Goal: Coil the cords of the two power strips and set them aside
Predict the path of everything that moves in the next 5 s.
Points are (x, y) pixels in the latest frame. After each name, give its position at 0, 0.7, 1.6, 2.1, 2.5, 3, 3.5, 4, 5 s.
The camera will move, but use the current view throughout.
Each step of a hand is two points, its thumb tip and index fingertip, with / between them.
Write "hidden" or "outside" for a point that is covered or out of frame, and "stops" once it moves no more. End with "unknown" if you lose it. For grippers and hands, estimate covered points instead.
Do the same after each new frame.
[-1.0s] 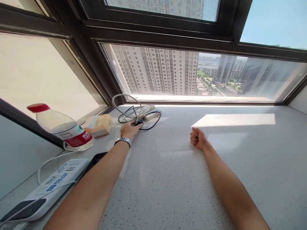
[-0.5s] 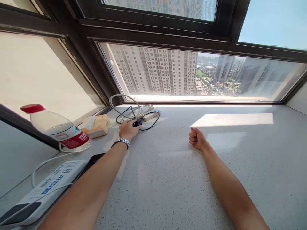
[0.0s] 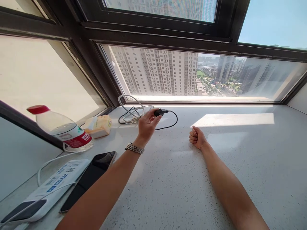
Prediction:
cream power strip with black cord: (153, 116) (154, 114) (146, 117) (147, 113) (162, 125) (218, 137) (220, 141) (229, 136) (228, 135)
left hand: (162, 117)/(160, 110) (155, 120)/(150, 116) (117, 101)/(124, 104) (150, 107)/(147, 109) (160, 117)/(146, 121) (205, 144)/(201, 156) (175, 134)/(173, 129) (169, 131)/(167, 122) (75, 96)/(87, 101)
right hand: (192, 125)/(196, 133) (189, 130)/(193, 133) (280, 129)/(281, 139) unknown

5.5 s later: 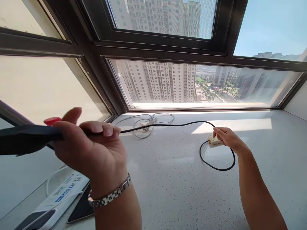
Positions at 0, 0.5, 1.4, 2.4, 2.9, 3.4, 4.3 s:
cream power strip with black cord: (215, 139) (223, 141) (223, 140) (217, 145) (211, 145) (211, 136) (206, 163)
left hand: (62, 113)/(79, 113) (193, 134)/(191, 134) (208, 141)/(206, 137) (159, 119)/(157, 133) (132, 116)/(132, 133) (98, 114)/(107, 141) (210, 146)/(194, 153)
right hand: (212, 128)/(215, 138) (212, 157)/(232, 170) (209, 129)/(212, 138) (176, 157)/(180, 142) (182, 154)/(185, 165) (195, 152)/(204, 151) (219, 123)/(220, 121)

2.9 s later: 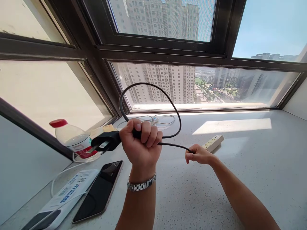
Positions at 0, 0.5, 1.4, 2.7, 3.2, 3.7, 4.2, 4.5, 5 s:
cream power strip with black cord: (213, 144) (213, 135) (208, 161) (204, 156) (200, 158) (227, 157) (281, 159) stops
left hand: (137, 117)/(138, 133) (105, 115)/(114, 141) (212, 146)/(196, 152) (196, 143)/(200, 130) (201, 150)/(202, 139) (202, 152)/(197, 148) (197, 148)/(196, 150) stops
right hand: (184, 154)/(187, 165) (196, 152)/(206, 151) (220, 123)/(221, 121) unknown

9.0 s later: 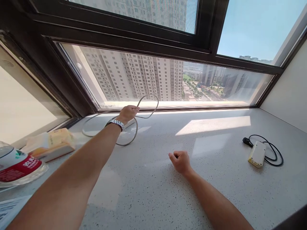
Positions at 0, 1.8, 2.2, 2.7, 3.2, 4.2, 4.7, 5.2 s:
white power strip with gray cord: (126, 118) (114, 133) (95, 134) (107, 138) (110, 136) (109, 136) (122, 133) (115, 137)
right hand: (170, 154)/(178, 161) (200, 137)/(210, 142) (253, 156)/(243, 158) (209, 143)/(206, 151) (206, 139)/(191, 132) (174, 150)/(181, 161) (181, 149)/(191, 151) (204, 149)/(205, 145)

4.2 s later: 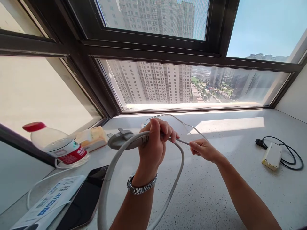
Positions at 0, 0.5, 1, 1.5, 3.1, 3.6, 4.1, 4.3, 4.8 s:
white power strip with gray cord: (146, 127) (145, 129) (147, 129) (148, 129) (171, 135) (201, 136) (231, 169) (230, 162) (226, 148)
right hand: (189, 144)/(195, 155) (193, 146)/(202, 149) (216, 144)/(217, 141) (217, 175)/(220, 160) (198, 142)/(205, 146) (210, 135)/(216, 141) (230, 126)/(219, 136) (218, 132)/(227, 145) (226, 151)/(235, 162)

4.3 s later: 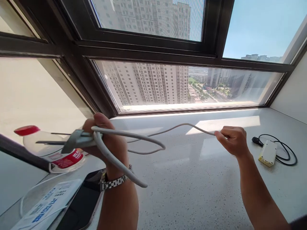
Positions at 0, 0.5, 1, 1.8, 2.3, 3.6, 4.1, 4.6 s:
white power strip with gray cord: (227, 159) (224, 146) (212, 151) (196, 156) (196, 150) (180, 157) (183, 146) (187, 157)
left hand: (94, 112)/(103, 133) (168, 123)/(159, 135) (210, 152)/(206, 153) (196, 132)/(188, 142) (182, 126)/(178, 132) (162, 128)/(157, 132) (155, 129)/(153, 135) (159, 118)/(158, 129)
right hand: (216, 131)/(225, 144) (224, 149)/(232, 159) (210, 143)/(203, 136) (207, 137)/(195, 132) (188, 154)/(191, 165) (177, 153)/(180, 144) (185, 151)/(186, 146) (183, 153)/(178, 155)

